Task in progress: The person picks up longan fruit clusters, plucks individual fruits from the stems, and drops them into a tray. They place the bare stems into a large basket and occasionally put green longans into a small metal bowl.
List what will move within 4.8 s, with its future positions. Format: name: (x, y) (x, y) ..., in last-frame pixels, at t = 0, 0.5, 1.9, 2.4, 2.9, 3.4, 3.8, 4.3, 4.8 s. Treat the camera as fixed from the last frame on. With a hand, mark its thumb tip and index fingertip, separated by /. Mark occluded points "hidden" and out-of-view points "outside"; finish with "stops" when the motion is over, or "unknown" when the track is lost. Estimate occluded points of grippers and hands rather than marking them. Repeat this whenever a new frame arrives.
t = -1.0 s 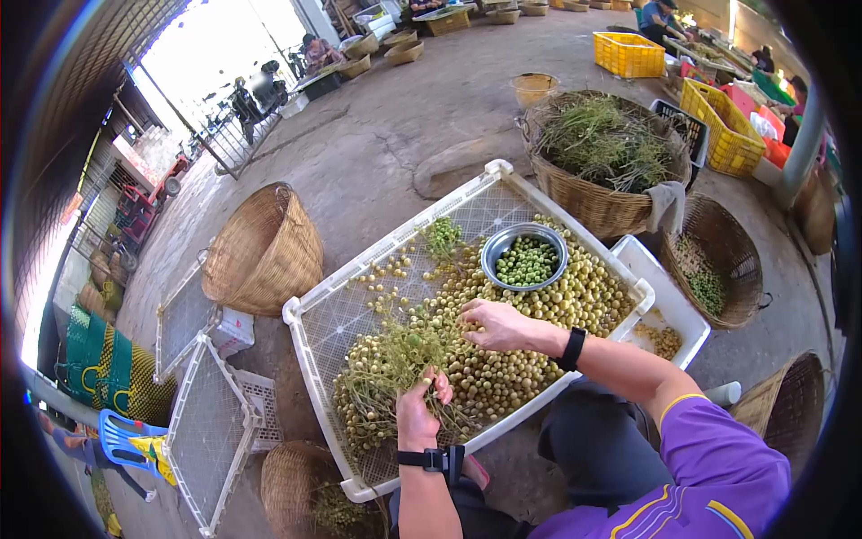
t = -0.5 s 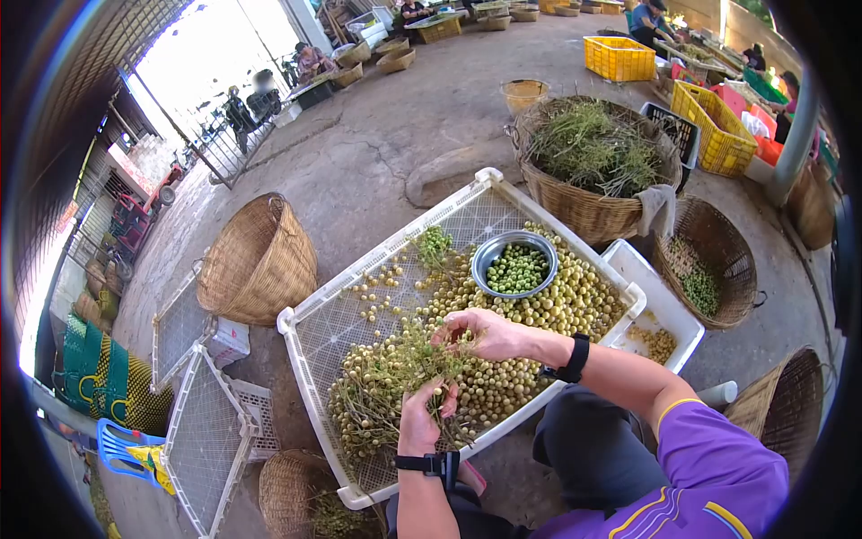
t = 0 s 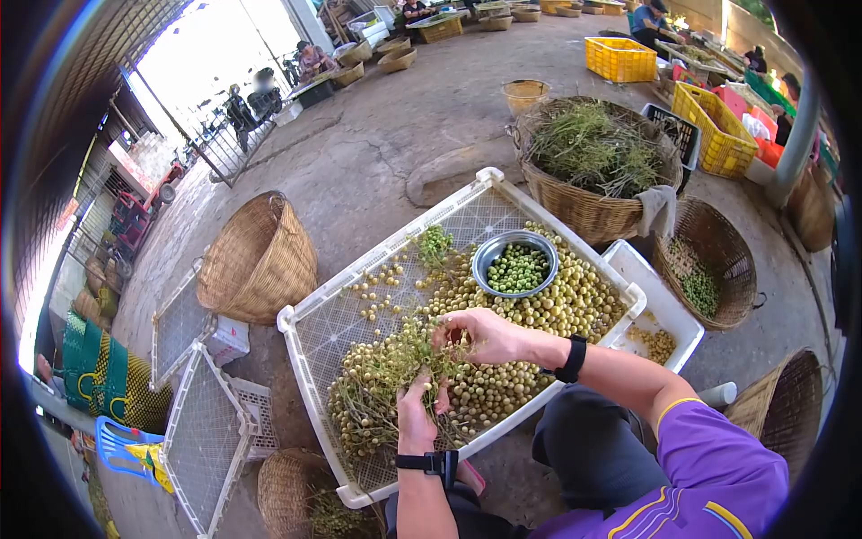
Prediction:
left hand: (423, 377)/(434, 370) (416, 374)/(429, 382) (415, 380)/(424, 385) (416, 376)/(428, 383) (413, 375)/(428, 382) (426, 375)/(440, 383) (428, 372)/(440, 378) stops
right hand: (453, 356)/(439, 344) (461, 351)/(449, 339) (427, 372)/(426, 366) (433, 368)/(438, 366) (447, 348)/(434, 338) (444, 363)/(434, 353) (457, 357)/(444, 349) (472, 367)/(446, 358) (454, 358)/(443, 353)

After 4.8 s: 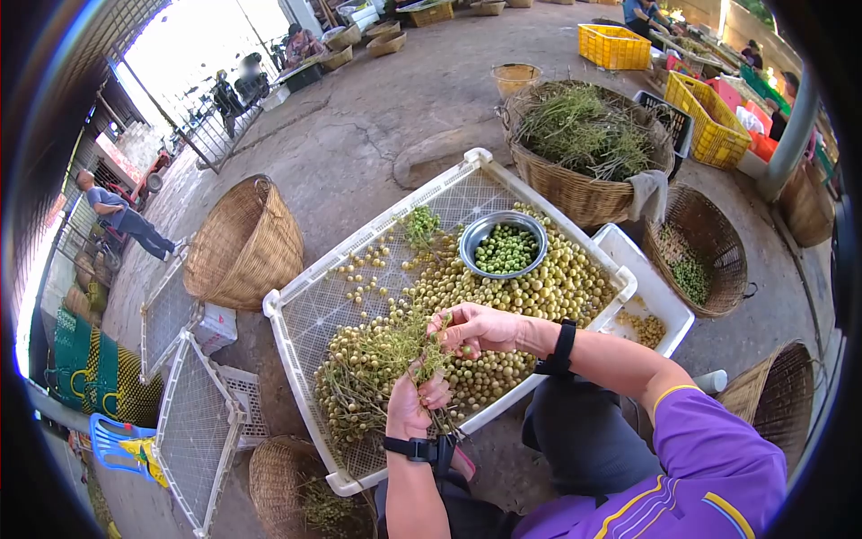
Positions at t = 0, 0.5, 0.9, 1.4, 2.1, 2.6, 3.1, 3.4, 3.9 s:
bunch of longan stems: (395, 361) (393, 363) (390, 363) (393, 357) (398, 357) (405, 353) (421, 346) (412, 353) (410, 355)
left hand: (417, 359)/(434, 363) (417, 358)/(432, 361) (413, 358)/(423, 371) (414, 354)/(421, 369) (422, 357)/(437, 354) (429, 356)/(434, 356) (442, 356)/(432, 351) (447, 352)/(429, 356) (449, 354)/(432, 358)
right hand: (441, 340)/(429, 335) (449, 344)/(433, 337) (468, 332)/(463, 333) (459, 336)/(449, 339) (469, 315)/(464, 321) (501, 243)/(498, 252) (487, 261)/(480, 264) (455, 324)/(462, 332) (450, 345)/(464, 334)

